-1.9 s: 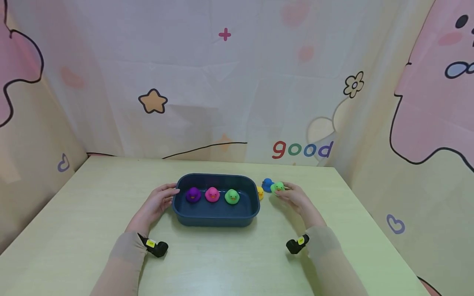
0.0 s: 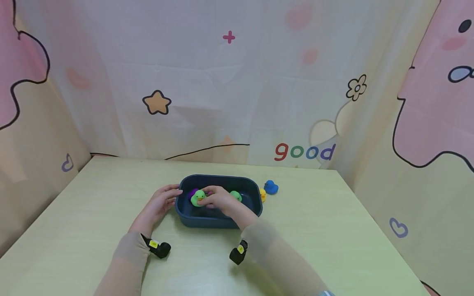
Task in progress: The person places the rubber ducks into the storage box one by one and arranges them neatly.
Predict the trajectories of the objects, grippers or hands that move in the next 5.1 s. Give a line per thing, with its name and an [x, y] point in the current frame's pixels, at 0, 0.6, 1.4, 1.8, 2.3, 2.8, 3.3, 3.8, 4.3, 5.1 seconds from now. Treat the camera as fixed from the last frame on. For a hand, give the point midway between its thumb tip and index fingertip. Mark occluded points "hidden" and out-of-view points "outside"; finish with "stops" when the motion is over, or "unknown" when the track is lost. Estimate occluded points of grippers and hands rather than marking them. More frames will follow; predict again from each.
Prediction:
green rubber duck: [199, 198] [194, 206] [194, 211] stops
right hand: [204, 195] [200, 201] [200, 206] [201, 205] [222, 184] [263, 174] [265, 187] [263, 191] [262, 191] [269, 190]

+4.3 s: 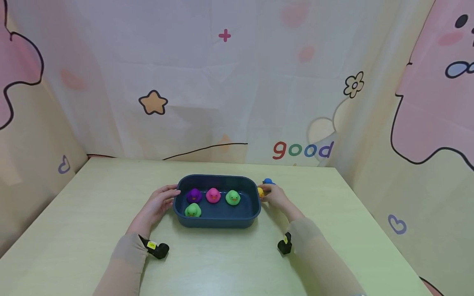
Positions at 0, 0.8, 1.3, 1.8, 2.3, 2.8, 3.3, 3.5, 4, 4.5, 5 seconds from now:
yellow rubber duck: [261, 192] [266, 193] [271, 192] [271, 192] [265, 182] [242, 182] [225, 188] [220, 193] [213, 206] [211, 210] [211, 211]
right hand: [260, 190] [268, 189] [270, 188] [272, 188] [266, 178] [245, 178] [227, 185] [223, 189] [216, 202] [217, 206] [218, 208]

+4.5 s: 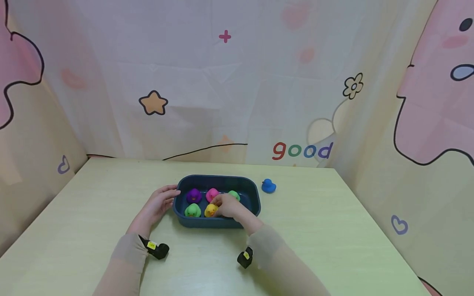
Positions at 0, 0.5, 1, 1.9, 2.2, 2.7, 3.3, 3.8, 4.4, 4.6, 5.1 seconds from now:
right hand: [217, 206] [218, 208] [230, 187] [272, 174] [270, 178] [267, 181] [272, 181] [273, 187] stops

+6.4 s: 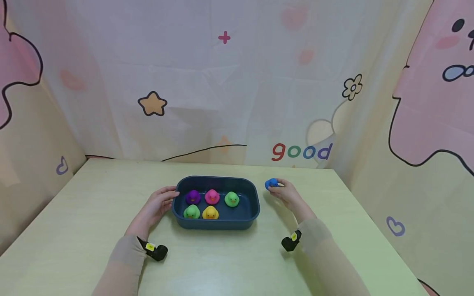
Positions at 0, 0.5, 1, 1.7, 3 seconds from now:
blue rubber duck: [272, 184] [260, 180] [239, 189] [231, 209] [233, 213]
right hand: [271, 181] [261, 176] [241, 186] [233, 204] [247, 194]

